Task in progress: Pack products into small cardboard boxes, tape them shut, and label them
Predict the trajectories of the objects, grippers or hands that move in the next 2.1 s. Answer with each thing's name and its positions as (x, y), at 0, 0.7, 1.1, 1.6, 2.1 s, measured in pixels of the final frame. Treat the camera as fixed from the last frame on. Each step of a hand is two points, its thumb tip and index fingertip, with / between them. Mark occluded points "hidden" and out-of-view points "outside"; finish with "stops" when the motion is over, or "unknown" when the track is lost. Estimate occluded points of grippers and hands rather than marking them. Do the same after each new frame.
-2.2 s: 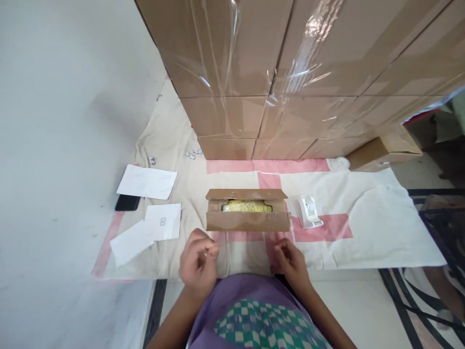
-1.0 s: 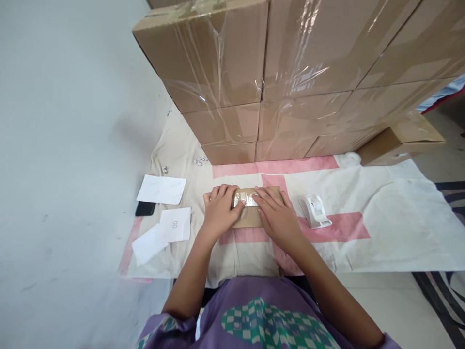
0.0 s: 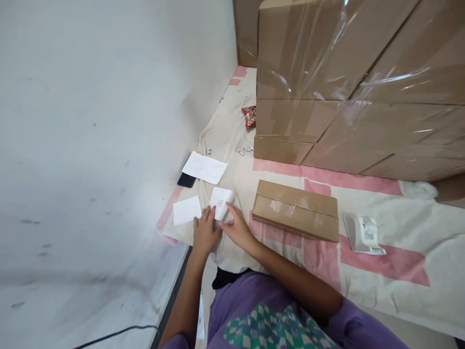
white label sheet: (222, 204) (232, 225) (235, 232) (233, 237) (219, 201)
left hand: (220, 222)/(215, 208) (228, 229)/(225, 218) (233, 238)/(236, 228) (225, 239)/(228, 237) (198, 231)/(196, 235)
right hand: (223, 222)/(225, 203) (235, 229)/(231, 224) (236, 236)/(234, 233) (237, 240)/(233, 242) (228, 212)/(231, 202)

